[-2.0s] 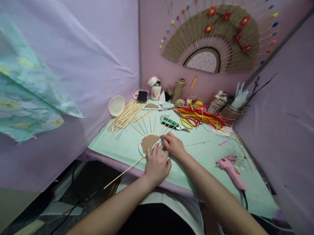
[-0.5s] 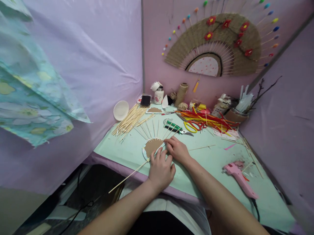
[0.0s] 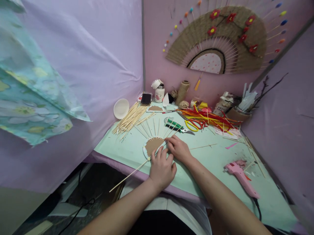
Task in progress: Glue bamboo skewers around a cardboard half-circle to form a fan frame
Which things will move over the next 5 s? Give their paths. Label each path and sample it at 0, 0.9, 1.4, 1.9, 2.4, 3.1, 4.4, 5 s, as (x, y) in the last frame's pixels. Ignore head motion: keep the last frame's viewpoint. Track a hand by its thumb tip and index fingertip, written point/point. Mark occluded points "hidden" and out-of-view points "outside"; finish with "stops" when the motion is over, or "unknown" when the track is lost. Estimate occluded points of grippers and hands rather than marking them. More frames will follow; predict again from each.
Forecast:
pink hot glue gun: (240, 176) (240, 176) (240, 176) (240, 176) (240, 176) (240, 172) (169, 132) (166, 135)
left hand: (173, 162)/(173, 155) (173, 162)/(172, 156) (173, 162)/(172, 155) (173, 162)/(173, 156) (173, 162)/(172, 157) (165, 168)/(164, 158) (166, 126)/(163, 128) (164, 126)/(163, 127)
right hand: (169, 141)/(164, 140) (169, 142)/(165, 138) (169, 142)/(164, 139) (169, 142)/(165, 140) (175, 138)/(172, 132) (230, 171)/(239, 174) (174, 137)/(173, 145) (169, 139)/(170, 149)

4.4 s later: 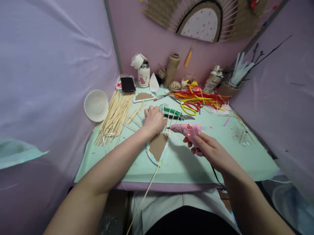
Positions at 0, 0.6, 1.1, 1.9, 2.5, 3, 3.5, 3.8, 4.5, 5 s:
pink hot glue gun: (188, 132) (183, 136) (182, 137) (180, 137) (179, 136) (179, 135) (176, 136) stops
right hand: (190, 134)/(185, 142) (183, 137)/(181, 146) (183, 137)/(181, 146) (181, 137)/(181, 146) (181, 136)/(181, 146) (180, 136)/(180, 144) (177, 137)/(178, 145) stops

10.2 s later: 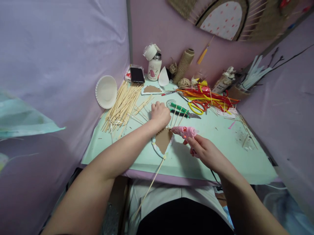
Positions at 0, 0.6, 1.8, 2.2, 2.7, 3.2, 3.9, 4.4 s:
pink hot glue gun: (187, 133) (187, 133) (192, 135) (191, 134) (190, 134) (191, 134) (197, 139) (194, 137)
left hand: (166, 113)/(165, 113) (168, 113)/(166, 114) (174, 115)/(171, 117) (174, 115)/(171, 116) (173, 115)/(170, 116) (173, 115)/(170, 116) (176, 119)/(180, 120) (177, 120)/(177, 123)
right hand: (186, 136)/(185, 144) (187, 136)/(185, 144) (193, 137)/(190, 146) (191, 136)/(190, 146) (191, 137)/(189, 145) (190, 137)/(189, 145) (198, 142)/(194, 150) (195, 141)/(195, 151)

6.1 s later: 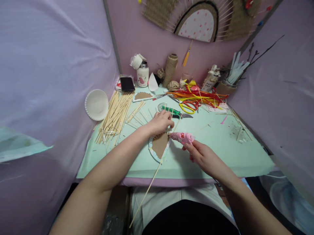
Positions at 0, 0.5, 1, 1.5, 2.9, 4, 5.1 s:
pink hot glue gun: (184, 138) (184, 138) (184, 138) (184, 138) (184, 139) (176, 139) (176, 139)
left hand: (169, 126)/(171, 129) (167, 123)/(172, 124) (166, 123)/(172, 124) (151, 111)/(154, 114) (157, 126)/(157, 129) (153, 140)/(158, 133) (153, 139)/(157, 131)
right hand: (185, 142)/(186, 151) (184, 143)/(186, 152) (184, 142)/(185, 151) (185, 142)/(185, 152) (184, 143)/(184, 151) (175, 142)/(175, 150) (176, 143)/(176, 150)

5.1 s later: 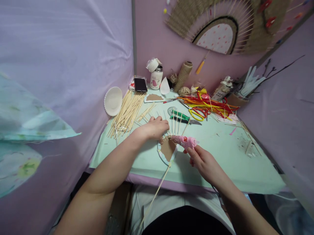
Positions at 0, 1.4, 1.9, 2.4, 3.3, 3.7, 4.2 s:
pink hot glue gun: (186, 142) (183, 144) (179, 144) (175, 150) (177, 151) stops
right hand: (187, 147)/(185, 154) (184, 149)/(182, 155) (180, 150)/(178, 150) (176, 154)/(174, 152) (178, 155)/(175, 156) stops

